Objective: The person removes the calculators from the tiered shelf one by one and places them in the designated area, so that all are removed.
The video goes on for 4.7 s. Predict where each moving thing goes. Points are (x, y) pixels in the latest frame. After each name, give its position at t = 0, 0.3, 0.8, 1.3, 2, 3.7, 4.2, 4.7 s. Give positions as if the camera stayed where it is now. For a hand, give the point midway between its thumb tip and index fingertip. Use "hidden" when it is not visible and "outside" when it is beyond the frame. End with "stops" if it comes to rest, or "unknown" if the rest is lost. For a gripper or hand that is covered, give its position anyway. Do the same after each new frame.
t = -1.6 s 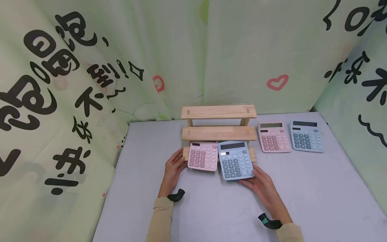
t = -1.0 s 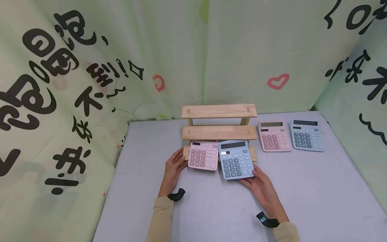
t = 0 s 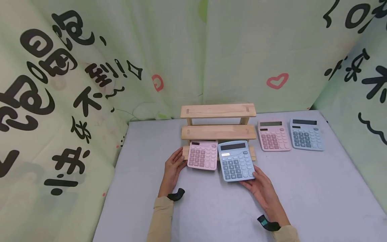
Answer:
light blue calculator: (236, 161) (241, 162) (250, 164) (263, 165) (283, 166) (324, 175) stops
right hand: (255, 165) (257, 167) (267, 170) (281, 169) (304, 173) (352, 185) stops

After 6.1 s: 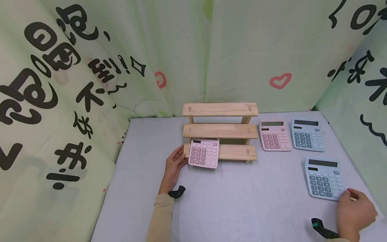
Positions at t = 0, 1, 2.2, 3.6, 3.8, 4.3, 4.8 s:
right hand: (354, 191) (304, 175) (262, 169) (222, 161) (220, 160) (219, 161) (221, 167)

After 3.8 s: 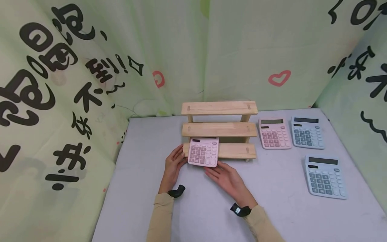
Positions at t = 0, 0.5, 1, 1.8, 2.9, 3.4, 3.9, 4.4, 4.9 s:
pink calculator: (203, 151) (204, 152) (208, 156) (212, 159) (226, 162) (242, 161) (261, 162) (277, 164) (286, 169)
right hand: (220, 159) (219, 160) (221, 166) (230, 166) (245, 167) (260, 166) (279, 169) (294, 173) (305, 177)

